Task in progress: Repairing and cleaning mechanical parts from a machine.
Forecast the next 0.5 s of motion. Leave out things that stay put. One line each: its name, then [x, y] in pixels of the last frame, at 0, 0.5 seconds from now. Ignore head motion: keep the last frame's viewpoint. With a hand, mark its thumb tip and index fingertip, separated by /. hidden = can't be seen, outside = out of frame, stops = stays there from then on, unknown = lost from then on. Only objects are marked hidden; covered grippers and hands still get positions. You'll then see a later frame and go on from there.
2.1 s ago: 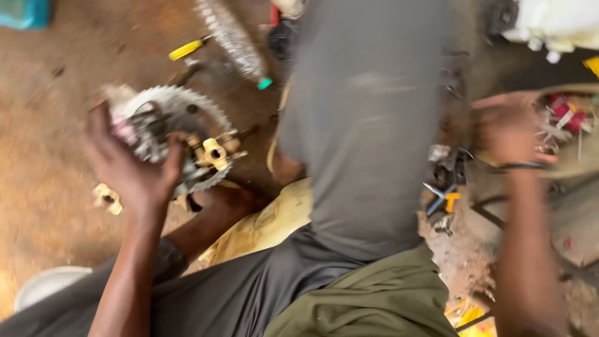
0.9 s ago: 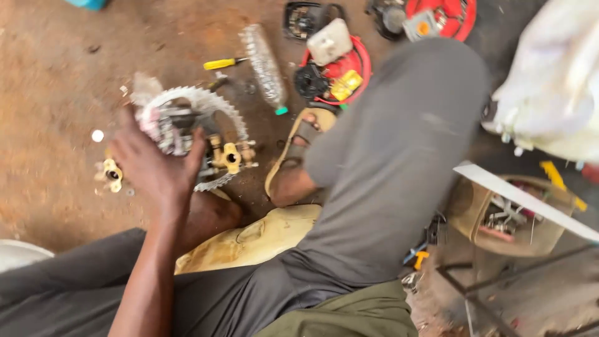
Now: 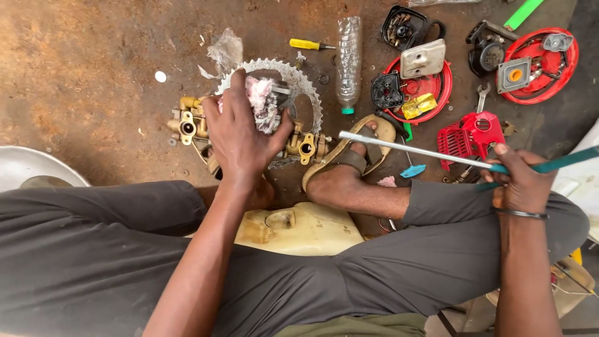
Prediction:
T-handle socket wrench with teal grip: [477, 164] [453, 165]
right hand: [503, 146]/[505, 170] [502, 145]/[478, 157]

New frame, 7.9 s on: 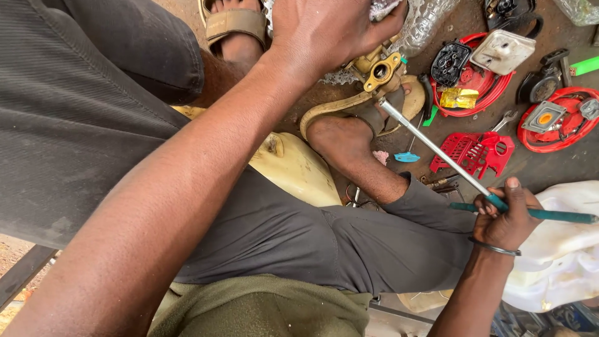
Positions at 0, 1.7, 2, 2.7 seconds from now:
T-handle socket wrench with teal grip: [468, 178] [477, 174] [465, 171] [481, 160]
right hand: [515, 180]/[501, 198] [571, 169]/[540, 168] [527, 181]/[527, 169] [532, 169]/[530, 150]

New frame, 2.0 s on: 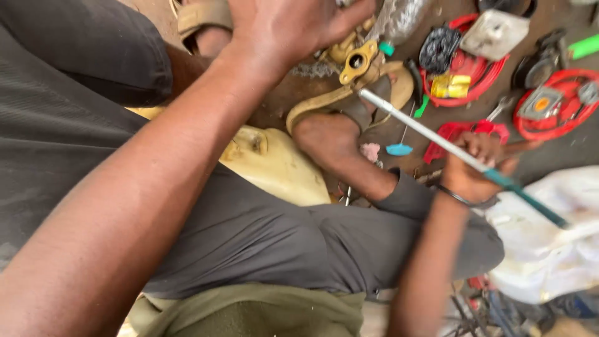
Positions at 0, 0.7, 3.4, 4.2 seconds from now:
T-handle socket wrench with teal grip: [459, 154] [474, 141] [454, 133] [364, 183]
metal pump assembly with brass fittings: hidden outside [298, 4] outside
right hand: [523, 160]/[523, 148] [528, 148]/[525, 129] [509, 168]/[518, 144] [411, 207]/[394, 205]

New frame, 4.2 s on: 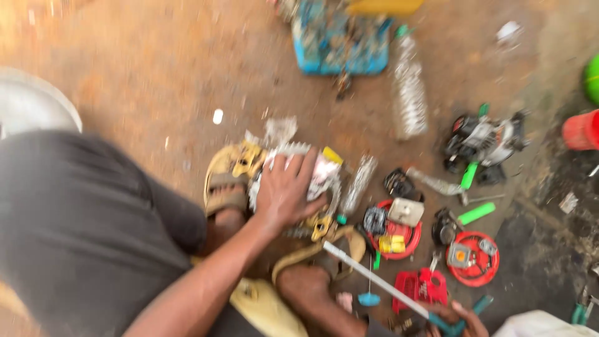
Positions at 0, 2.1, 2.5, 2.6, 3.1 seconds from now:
T-handle socket wrench with teal grip: [407, 301] hidden [458, 282] [451, 252] [451, 273]
metal pump assembly with brass fittings: [288, 187] [317, 211] [316, 213] [315, 210] [305, 197]
left hand: [326, 201]/[315, 149] [327, 197]/[296, 158] [326, 197]/[303, 162] [326, 198]/[305, 164] [324, 194]/[301, 158]

